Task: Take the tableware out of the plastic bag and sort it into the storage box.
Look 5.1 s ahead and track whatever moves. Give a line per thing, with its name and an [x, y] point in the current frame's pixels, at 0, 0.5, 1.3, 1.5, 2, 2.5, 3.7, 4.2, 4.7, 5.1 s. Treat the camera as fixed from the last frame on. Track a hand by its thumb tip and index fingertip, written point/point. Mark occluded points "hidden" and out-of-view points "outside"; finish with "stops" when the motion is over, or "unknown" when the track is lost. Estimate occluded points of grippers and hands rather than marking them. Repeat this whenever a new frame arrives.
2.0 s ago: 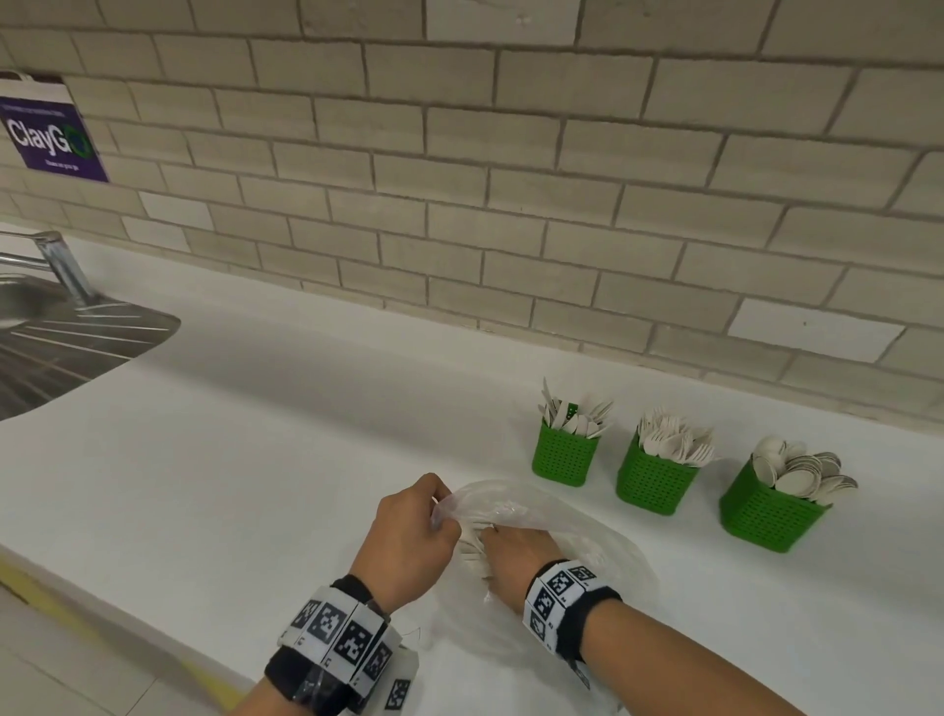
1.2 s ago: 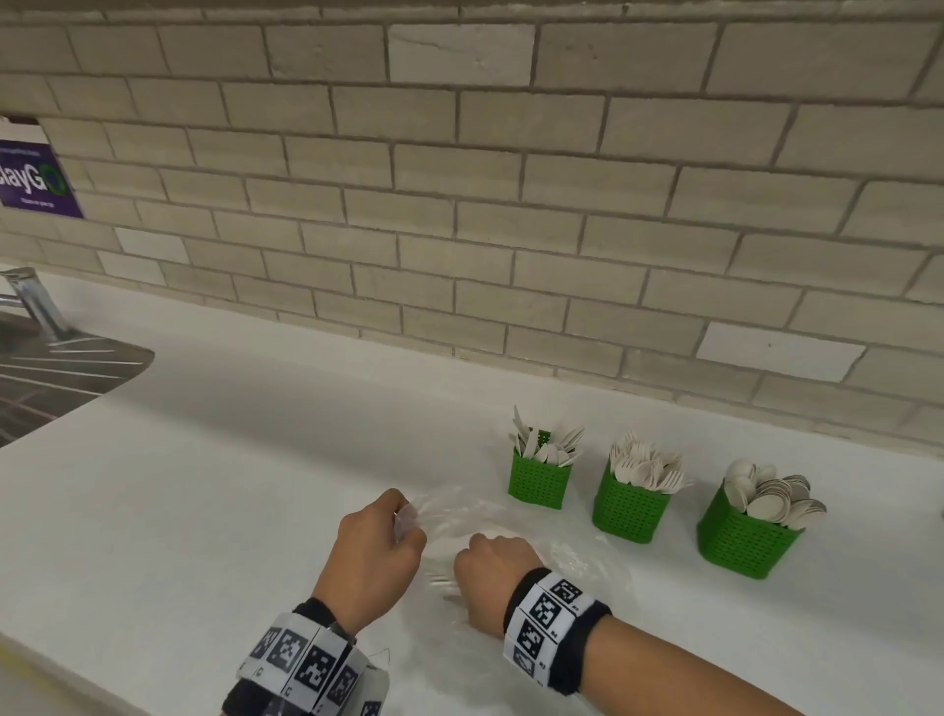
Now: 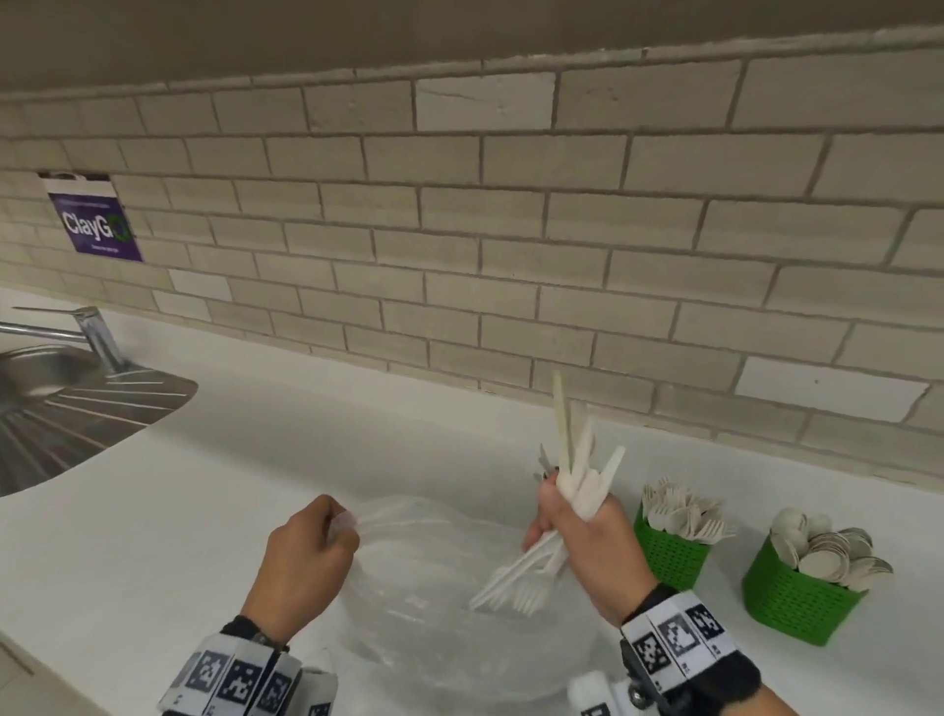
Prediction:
clear plastic bag: [457, 598] [477, 637] stops
bunch of white plastic cutlery: [568, 517] [640, 572] outside [827, 659] [731, 662] [735, 654] [707, 648] [699, 597] [665, 597] [664, 591]
left hand: [347, 525]/[348, 536] [623, 523]/[605, 474] [650, 477]/[655, 508] [751, 578]/[714, 593] [784, 691]/[795, 675] [789, 697]/[781, 670] [762, 620]/[748, 625] [774, 599]/[737, 563] [684, 527]/[668, 568] [670, 524]/[698, 539]
right hand: [541, 487]/[544, 514] [589, 550]/[598, 571] [792, 650]/[785, 667] [783, 533]/[800, 580] [722, 519]/[718, 566] [723, 510]/[710, 511] [747, 531]/[721, 498] [704, 667]/[677, 622] [669, 672]/[663, 607] [713, 674]/[710, 636]

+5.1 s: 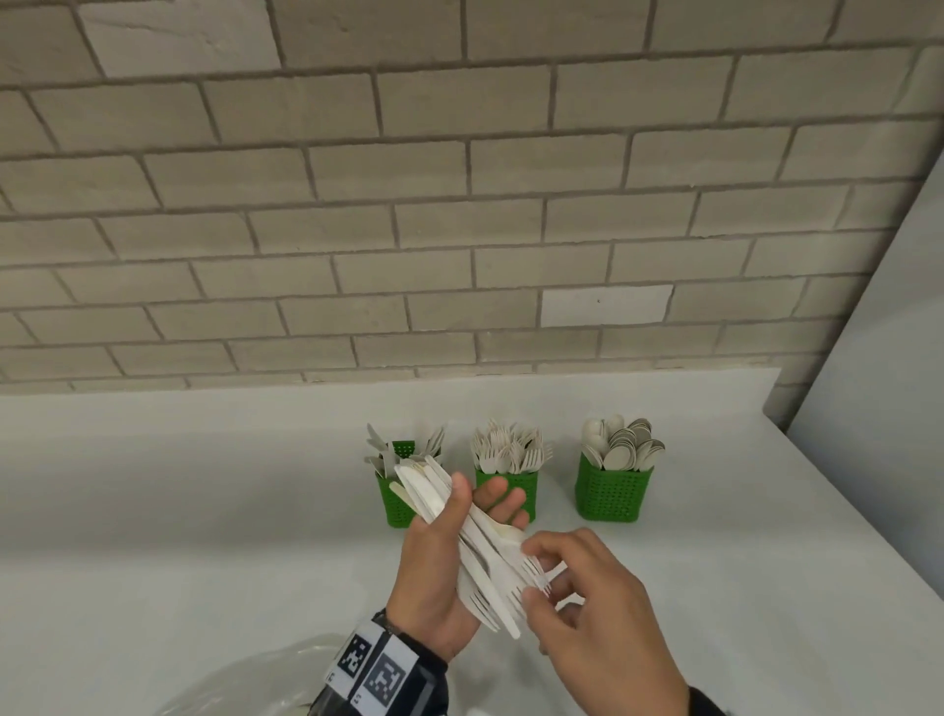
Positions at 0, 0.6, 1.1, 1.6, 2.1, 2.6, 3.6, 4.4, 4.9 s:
bunch of white plastic cutlery: [472, 543] [475, 578] [465, 562] [450, 516] [481, 531] [446, 509] [422, 488] [500, 551] [436, 497]
nested stack of white plastic forks: hidden hidden hidden hidden hidden hidden [541, 517] [496, 501] hidden
cream plastic spoon: hidden [513, 608] [508, 576] [539, 521] [539, 457] [414, 422] [391, 432] [402, 429] [409, 427]
left hand: [469, 476]/[498, 481] [518, 515]/[524, 524] [489, 494]/[485, 501] [457, 435]/[469, 454] [520, 467]/[536, 463] [432, 427]/[451, 444] [414, 426]/[427, 448] [538, 495]/[530, 511] [449, 442]/[435, 474]
right hand: [522, 604]/[512, 571] [618, 468]/[572, 458] [522, 546]/[516, 541] [566, 574]/[564, 571] [561, 373]/[558, 393] [515, 518]/[522, 524] [610, 505]/[604, 507] [505, 446]/[489, 442] [502, 604]/[507, 612]

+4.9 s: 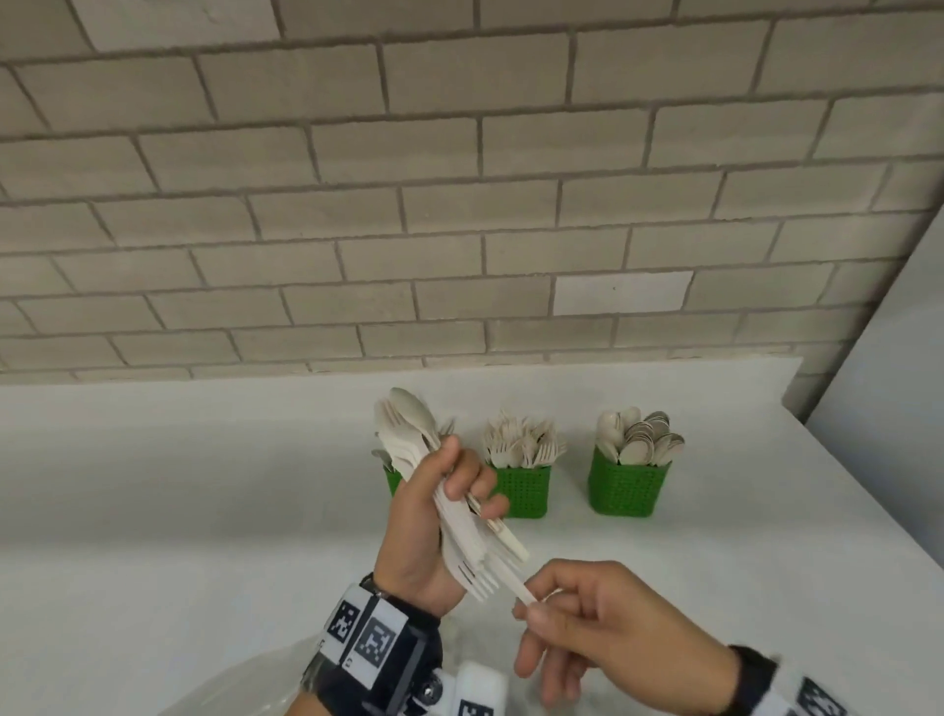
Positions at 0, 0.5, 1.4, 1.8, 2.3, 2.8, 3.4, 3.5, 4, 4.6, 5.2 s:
bunch of white plastic cutlery: [450, 499] [373, 471] [467, 510] [451, 503] [441, 504] [505, 540] [518, 547] [521, 551] [505, 561] [413, 552] [380, 531]
white plastic knife: [499, 568] [539, 571] [448, 468] [421, 458] [407, 460] [506, 488] [522, 510] [525, 514] [516, 530] [455, 357] hidden
nested stack of white plastic forks: hidden hidden [426, 483] [406, 495] [393, 494] [480, 517] [496, 547] [498, 550] [487, 563] [391, 550] [359, 538]
cream plastic spoon: [420, 425] [342, 410] hidden hidden hidden hidden hidden hidden hidden hidden hidden
left hand: [463, 441]/[449, 475] [372, 411]/[368, 451] [473, 451]/[473, 481] [460, 456]/[452, 494] [444, 447]/[443, 477] [542, 525]/[566, 521] [565, 556]/[568, 535] [567, 564]/[570, 550] [559, 584]/[561, 541] [458, 543]/[455, 512] [417, 515]/[421, 480]
right hand: [521, 612]/[524, 619] [613, 661]/[629, 677] [520, 595]/[521, 594] [517, 574]/[508, 553] [530, 585]/[533, 584] [574, 505]/[576, 515] [567, 502]/[553, 495] [568, 491]/[557, 482] [502, 478]/[520, 479] [465, 303]/[473, 312] [417, 419]/[426, 430]

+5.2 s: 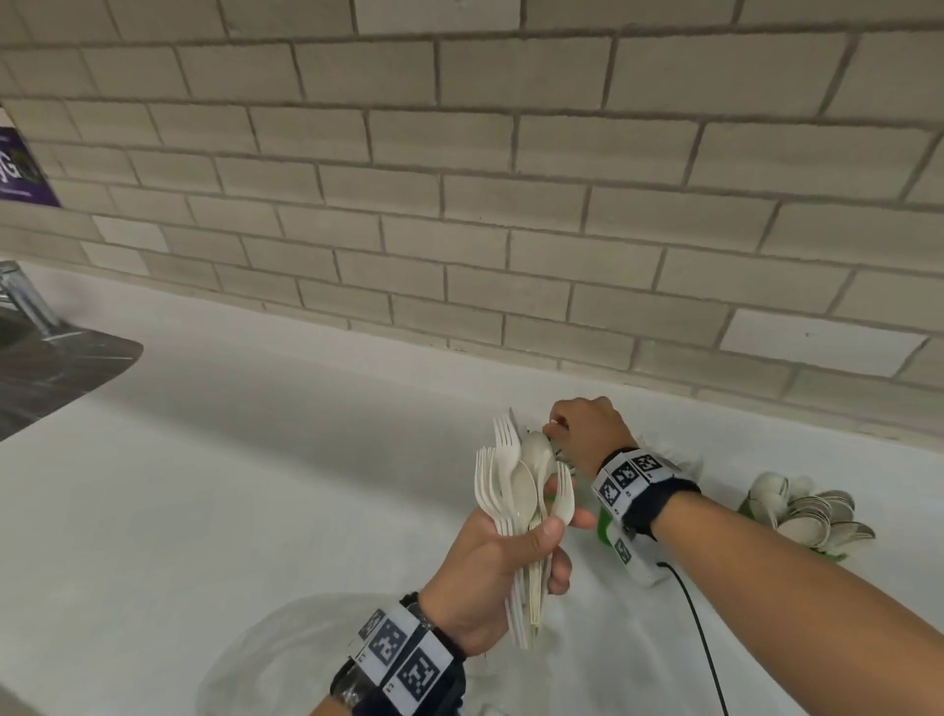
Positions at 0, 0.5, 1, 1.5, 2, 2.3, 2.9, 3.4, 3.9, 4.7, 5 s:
bunch of white plastic cutlery: [521, 524] [545, 520] [602, 551] [603, 575] [606, 578] [593, 593] [559, 572] [553, 552] stops
small bunch of white plastic forks: hidden hidden [745, 523] [733, 541] [727, 522] [688, 529] [772, 412] [745, 413] [747, 409] [704, 440] [705, 447]
nested stack of white plastic forks: [500, 524] [518, 511] [581, 550] [583, 565] [590, 575] [583, 580] [545, 555] [538, 540] stops
left hand: [565, 522]/[568, 488] [586, 504]/[597, 489] [659, 556]/[673, 537] [669, 587]/[689, 581] [659, 586]/[650, 596] [650, 592]/[633, 604] [606, 557]/[579, 583] [596, 539]/[575, 566] [599, 537]/[578, 564] [591, 531]/[572, 555] [603, 531]/[578, 559]
right hand: [551, 421]/[557, 434] [605, 459]/[588, 472] [792, 466]/[776, 472] [667, 533]/[677, 533] [645, 479]/[638, 457] [627, 497]/[637, 518] [747, 350]/[754, 365] [702, 376]/[733, 394] [724, 356]/[743, 358] [664, 418]/[669, 442] [656, 449]/[676, 414]

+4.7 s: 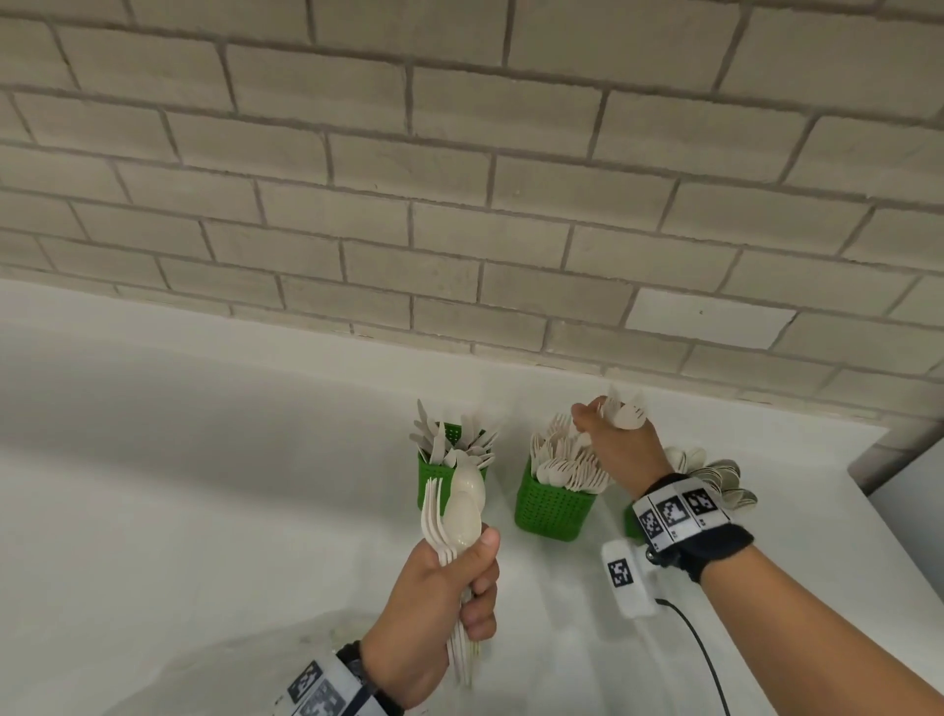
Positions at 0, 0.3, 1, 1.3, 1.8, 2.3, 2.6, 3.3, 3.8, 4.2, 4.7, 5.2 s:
bunch of white plastic cutlery: [457, 561] [465, 562] [464, 558] [466, 556] [470, 561] [490, 557] [512, 586] [552, 625] [533, 593] [517, 588] [522, 582] [516, 575]
small bunch of white plastic forks: [612, 424] [613, 430] [647, 398] [627, 416] hidden hidden hidden hidden hidden hidden hidden hidden
nested stack of white plastic forks: [441, 549] [449, 548] [448, 547] [449, 546] [454, 547] [475, 545] [502, 564] [551, 602] [630, 388] [554, 411] [539, 419] [534, 436]
left hand: [502, 537]/[482, 565] [514, 535]/[488, 570] [509, 535]/[491, 563] [511, 537]/[490, 567] [516, 536]/[498, 565] [536, 537]/[537, 556] [573, 573]/[573, 585] [626, 667]/[580, 650] [574, 608]/[540, 608] [557, 604]/[531, 608] [559, 594]/[538, 598] [552, 584]/[530, 590]
right hand: [574, 403]/[579, 428] [567, 436]/[586, 397] [610, 405]/[632, 389] [585, 422]/[618, 390] [578, 442]/[563, 414] [569, 445]/[559, 405] [537, 514]/[495, 454] [558, 569]/[540, 555] [667, 370]/[656, 357] [585, 383]/[556, 381] [552, 382]/[526, 386] [551, 421]/[523, 417]

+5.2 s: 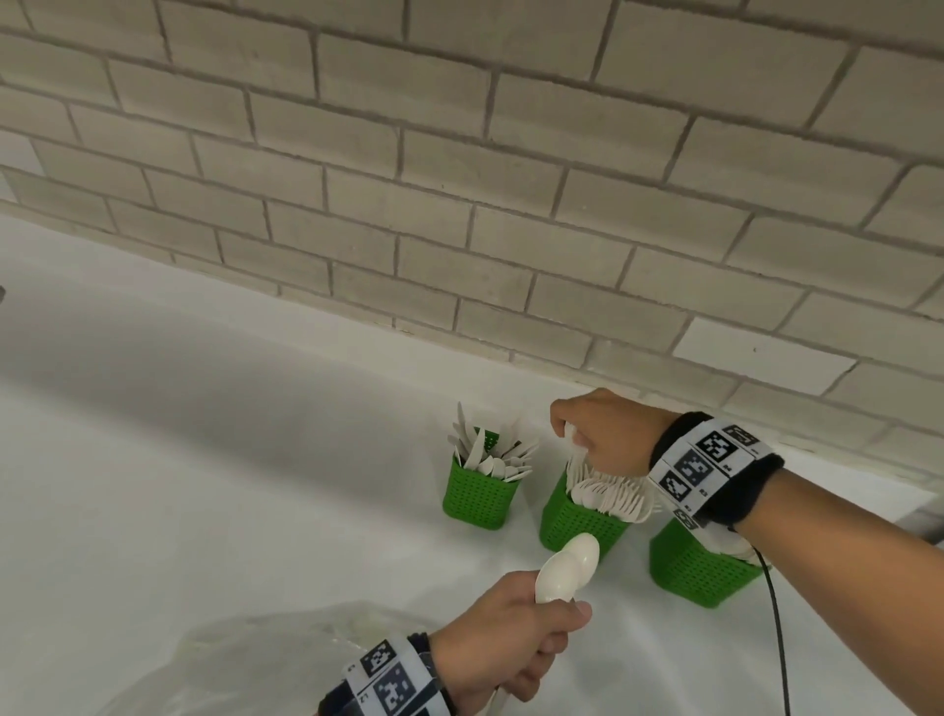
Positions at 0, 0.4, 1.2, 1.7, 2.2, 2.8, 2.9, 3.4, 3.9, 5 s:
clear plastic bag: [258, 660] [258, 660] [258, 660] [258, 660] [258, 660] [258, 660] [258, 660] [258, 660] [258, 660] outside
bunch of white plastic cutlery: [552, 595] [549, 581] [597, 617] [646, 638] [828, 522] [747, 508] [727, 514] hidden hidden hidden
left hand: [589, 609]/[565, 612] [587, 592]/[559, 597] [607, 552]/[617, 601] [648, 577]/[681, 646] [618, 590]/[629, 606] [598, 578]/[611, 607] [593, 576]/[610, 610] [580, 527]/[599, 562] [201, 504]/[260, 526] [225, 679]/[228, 687]
right hand: [594, 441]/[565, 434] [550, 476]/[552, 437] [650, 606]/[659, 550] [652, 609]/[633, 578] [888, 494]/[860, 494] [765, 484]/[740, 483] [747, 509]/[717, 500] [729, 557]/[731, 495] [623, 671]/[583, 635] outside/[316, 634]

